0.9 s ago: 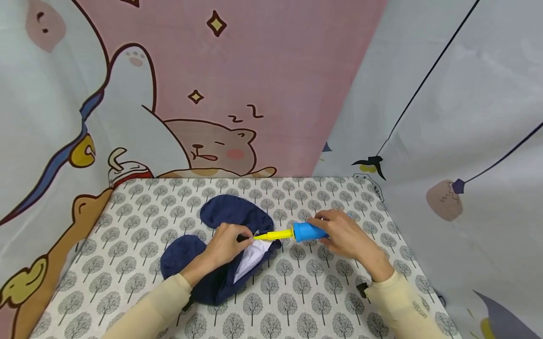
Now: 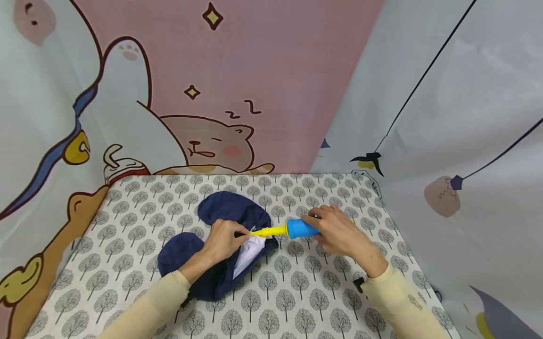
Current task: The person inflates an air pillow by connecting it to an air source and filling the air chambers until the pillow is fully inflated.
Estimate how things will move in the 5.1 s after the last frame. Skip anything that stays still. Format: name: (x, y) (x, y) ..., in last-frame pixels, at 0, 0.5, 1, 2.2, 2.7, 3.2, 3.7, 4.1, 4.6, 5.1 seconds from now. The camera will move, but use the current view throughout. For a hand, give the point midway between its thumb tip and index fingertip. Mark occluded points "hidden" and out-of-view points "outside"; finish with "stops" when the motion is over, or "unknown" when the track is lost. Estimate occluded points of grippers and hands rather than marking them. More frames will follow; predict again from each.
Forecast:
blue and yellow hand pump: (299, 228) (297, 228) (296, 228) (300, 231) (301, 232) (302, 231) (303, 231) (316, 228) (334, 227) (329, 226)
left hand: (256, 236) (255, 237) (255, 235) (258, 238) (281, 232) (291, 235) stops
right hand: (315, 227) (313, 227) (312, 229) (316, 230) (317, 232) (317, 232) (318, 233) (334, 228) (354, 227) (351, 227)

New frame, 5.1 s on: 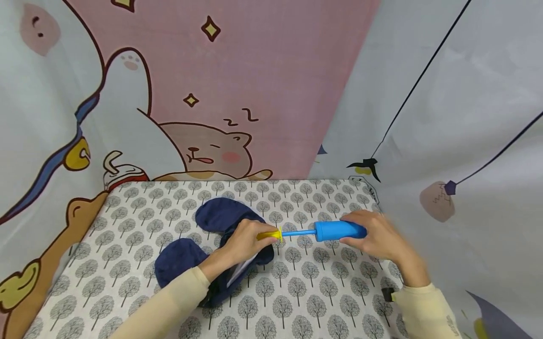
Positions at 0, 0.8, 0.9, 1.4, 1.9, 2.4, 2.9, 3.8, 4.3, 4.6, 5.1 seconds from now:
blue and yellow hand pump: (326, 231) (298, 234) (297, 234) (313, 231) (332, 225) (331, 226) (313, 231) (302, 231) (323, 227) (333, 225) (325, 228)
right hand: (347, 232) (315, 235) (314, 236) (333, 231) (354, 224) (353, 225) (334, 230) (321, 231) (345, 227) (356, 225) (347, 229)

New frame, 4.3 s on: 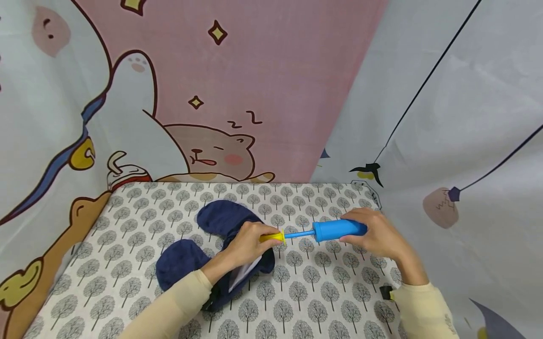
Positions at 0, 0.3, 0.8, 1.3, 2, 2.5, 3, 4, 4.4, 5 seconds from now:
blue and yellow hand pump: (325, 231) (336, 228) (327, 231) (309, 233) (306, 235) (329, 231) (338, 230) (303, 235) (303, 234) (331, 231)
right hand: (347, 231) (358, 229) (349, 233) (328, 232) (326, 235) (351, 231) (361, 230) (322, 235) (322, 234) (353, 230)

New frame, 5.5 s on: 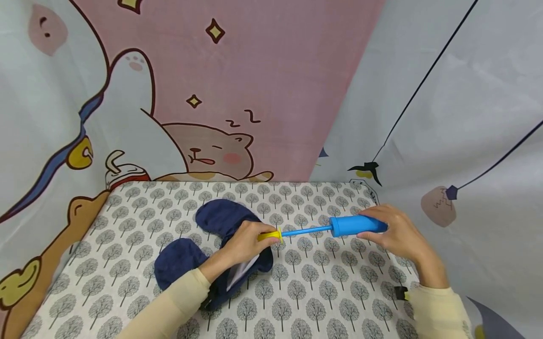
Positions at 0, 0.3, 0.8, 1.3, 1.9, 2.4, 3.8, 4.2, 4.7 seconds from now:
blue and yellow hand pump: (340, 226) (339, 227) (326, 230) (308, 232) (303, 235) (327, 232) (303, 233) (302, 235) (328, 231)
right hand: (365, 226) (364, 226) (348, 231) (328, 231) (322, 236) (350, 233) (322, 232) (322, 235) (351, 232)

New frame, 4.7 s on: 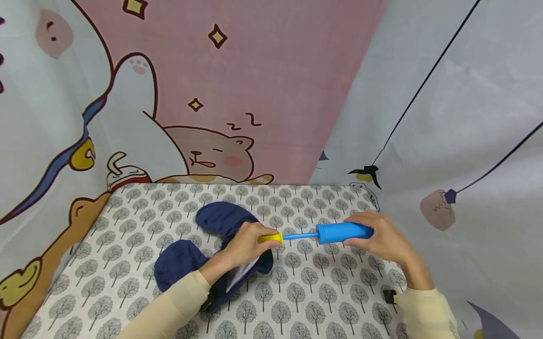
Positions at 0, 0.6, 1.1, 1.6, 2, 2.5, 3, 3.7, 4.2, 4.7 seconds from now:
blue and yellow hand pump: (327, 234) (332, 233) (311, 233) (298, 236) (313, 233) (337, 230) (331, 230) (302, 233) (305, 234) (331, 231)
right hand: (350, 234) (355, 234) (332, 234) (316, 236) (336, 234) (361, 230) (354, 232) (322, 234) (325, 235) (355, 231)

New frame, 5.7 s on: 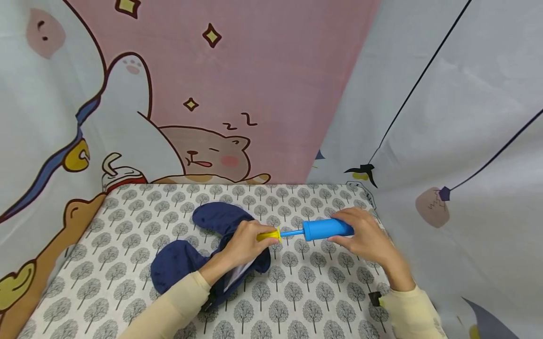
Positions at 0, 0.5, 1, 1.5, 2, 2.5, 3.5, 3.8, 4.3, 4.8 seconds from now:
blue and yellow hand pump: (316, 230) (297, 232) (310, 233) (335, 229) (330, 229) (311, 231) (318, 231) (333, 229) (329, 228) (310, 232)
right hand: (337, 230) (316, 232) (332, 233) (359, 228) (354, 229) (332, 231) (340, 230) (357, 228) (353, 228) (332, 231)

